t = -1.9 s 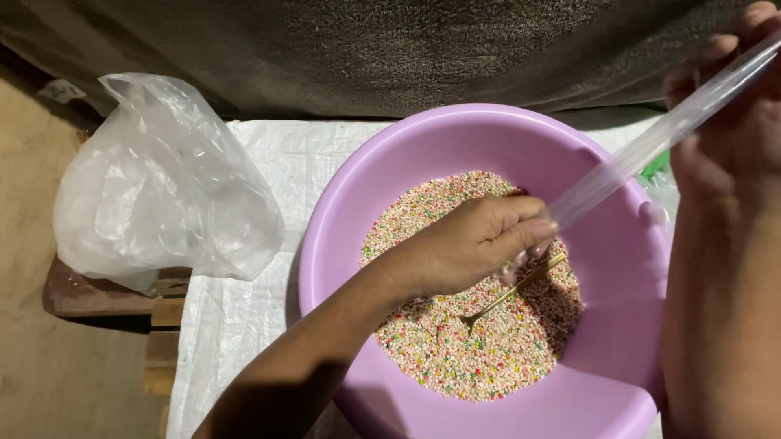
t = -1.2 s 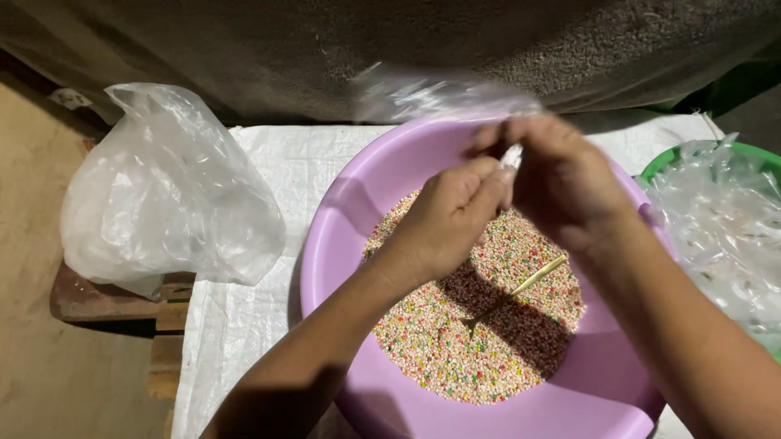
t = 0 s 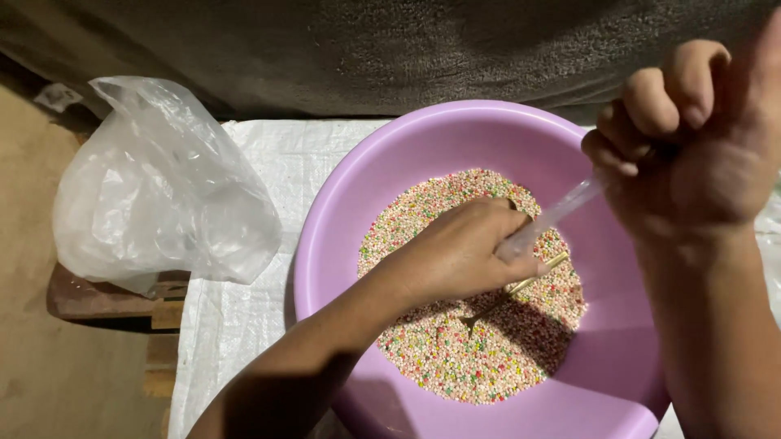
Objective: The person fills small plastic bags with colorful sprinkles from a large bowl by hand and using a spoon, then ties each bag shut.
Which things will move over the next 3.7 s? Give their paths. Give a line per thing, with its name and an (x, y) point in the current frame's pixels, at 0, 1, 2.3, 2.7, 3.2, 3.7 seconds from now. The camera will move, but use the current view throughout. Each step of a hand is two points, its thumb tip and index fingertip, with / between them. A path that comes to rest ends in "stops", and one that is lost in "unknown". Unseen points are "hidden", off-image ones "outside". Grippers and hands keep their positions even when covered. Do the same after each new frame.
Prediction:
small clear plastic bag: (555, 213) (451, 204) (470, 134) (474, 137) (467, 129) (482, 131)
left hand: (540, 271)/(505, 265) (487, 181)/(483, 167) (477, 139)/(476, 127) (482, 147)/(475, 144) (479, 145)/(486, 152) (477, 166)/(486, 133)
right hand: (774, 22)/(700, 120) (496, 199)/(489, 220) (471, 175)/(476, 170) (496, 155)/(504, 157) (492, 166)/(485, 142) (498, 146)/(501, 130)

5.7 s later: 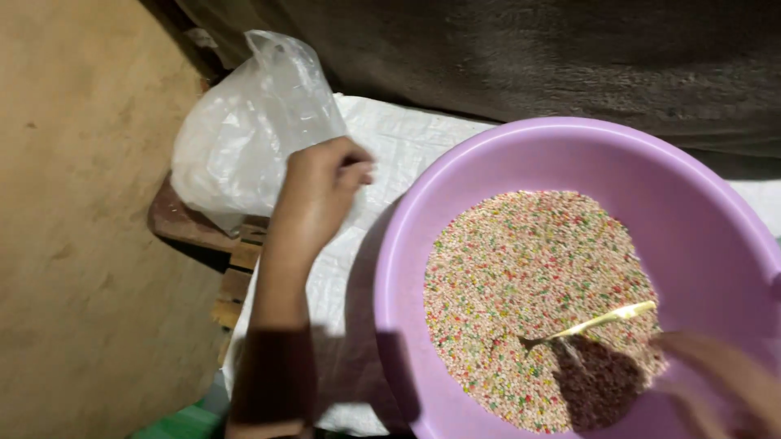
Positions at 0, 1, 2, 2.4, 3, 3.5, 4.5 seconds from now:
small clear plastic bag: hidden hidden (586, 362) (600, 391) (571, 349) (539, 346) (558, 307)
left hand: (372, 169)/(379, 170) (330, 156)/(318, 143) (653, 346)/(644, 323) (616, 355)/(628, 334) (630, 328)/(622, 336) (597, 338)/(611, 336) (591, 295)/(583, 290)
right hand: (639, 388)/(635, 337) (635, 385)/(628, 342) (657, 355)/(643, 337) (624, 366)/(600, 359) (597, 374)/(591, 379) (574, 390)/(568, 371) (615, 303)/(596, 313)

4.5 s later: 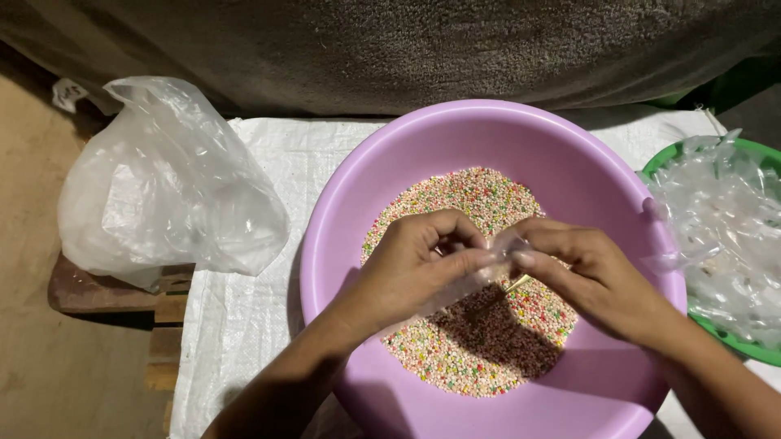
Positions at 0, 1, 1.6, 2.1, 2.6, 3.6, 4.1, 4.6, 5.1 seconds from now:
small clear plastic bag: (470, 278) (482, 254) (481, 251) (477, 240) (468, 233) (470, 220) (465, 228) (501, 212) (476, 288)
gold metal spoon: (512, 287) (503, 320) (614, 215) (591, 203) (555, 283) (577, 199) (496, 297) (483, 293) (483, 293)
left hand: (493, 260)/(486, 256) (484, 247)/(478, 253) (481, 236)/(492, 247) (473, 232)/(482, 226) (458, 229)/(468, 208) (458, 212)/(466, 204) (464, 218)/(472, 206) (503, 184)/(509, 167) (473, 189)/(519, 200)
right hand: (514, 261)/(505, 274) (537, 317)/(523, 316) (700, 214)/(674, 205) (690, 207)/(663, 186) (606, 284)/(586, 276) (661, 210)/(636, 192) (543, 276)/(524, 252) (553, 178)/(561, 174) (552, 172)/(558, 163)

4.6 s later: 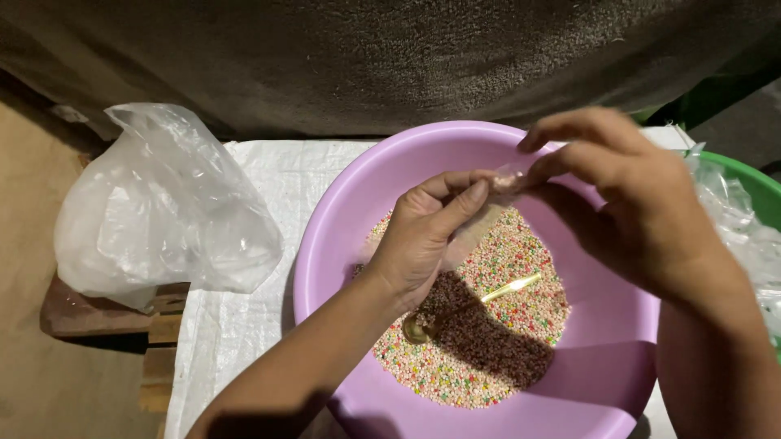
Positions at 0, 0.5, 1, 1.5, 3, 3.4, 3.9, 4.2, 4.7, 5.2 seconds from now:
small clear plastic bag: (482, 219) (462, 292) (473, 230) (525, 202) (418, 184) (424, 172) (474, 188) (462, 161) (476, 173) (504, 182)
left hand: (483, 194)/(488, 178) (455, 198)/(499, 208) (509, 267)/(502, 217) (505, 257)/(511, 271) (464, 187)/(479, 182) (460, 178)/(486, 184) (493, 214)/(480, 192) (472, 201)/(478, 189) (483, 218)/(495, 213) (491, 219)/(489, 241)
right hand: (527, 187)/(533, 183) (526, 182)/(530, 173) (522, 212)/(512, 211) (589, 143)/(586, 140) (458, 225)/(449, 234) (436, 253)/(421, 272) (492, 165)/(438, 151) (476, 175)/(425, 166) (468, 194)/(425, 180) (513, 158)/(463, 151)

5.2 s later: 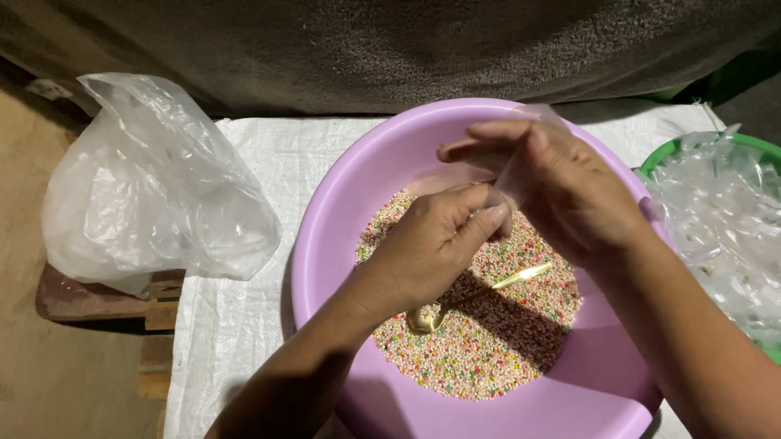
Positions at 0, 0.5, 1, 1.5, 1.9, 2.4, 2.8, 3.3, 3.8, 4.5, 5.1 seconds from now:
small clear plastic bag: (519, 171) (553, 164) (593, 164) (562, 218) (539, 202) (481, 194) (513, 161) (465, 266) (468, 176) (444, 188) (468, 170)
left hand: (503, 211)/(499, 236) (507, 226)/(484, 252) (507, 251)/(489, 272) (516, 281)/(512, 250) (517, 209)/(512, 241) (465, 181)/(447, 222) (475, 193)/(464, 204) (500, 232)/(498, 219) (465, 188)/(479, 188) (430, 159)/(456, 152) (465, 171)/(457, 161)
right hand: (531, 143)/(473, 134) (610, 73)/(552, 72) (731, 30)/(689, 7) (753, 27)/(702, 124) (695, 58)/(617, 112) (498, 200)/(510, 199) (621, 104)/(618, 158) (460, 249)/(468, 263) (536, 147)/(492, 142) (461, 216)/(474, 243) (566, 136)/(556, 196)

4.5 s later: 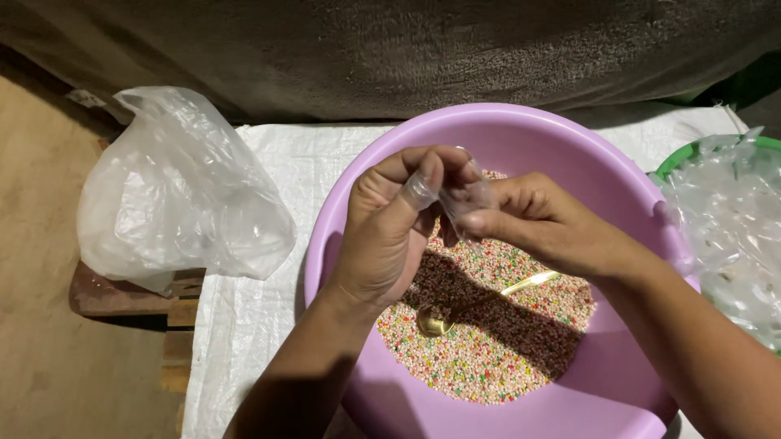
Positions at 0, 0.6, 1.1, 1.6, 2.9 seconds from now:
small clear plastic bag: (449, 195) (473, 177) (475, 158) (484, 169) (479, 168)
left hand: (435, 167)/(461, 160) (470, 178)/(463, 169) (462, 175)/(460, 170) (472, 177)/(464, 180) (480, 197)/(488, 179)
right hand: (466, 222)/(479, 249) (569, 145)/(560, 204) (497, 213)/(484, 179) (468, 210)/(474, 196) (495, 196)/(497, 181)

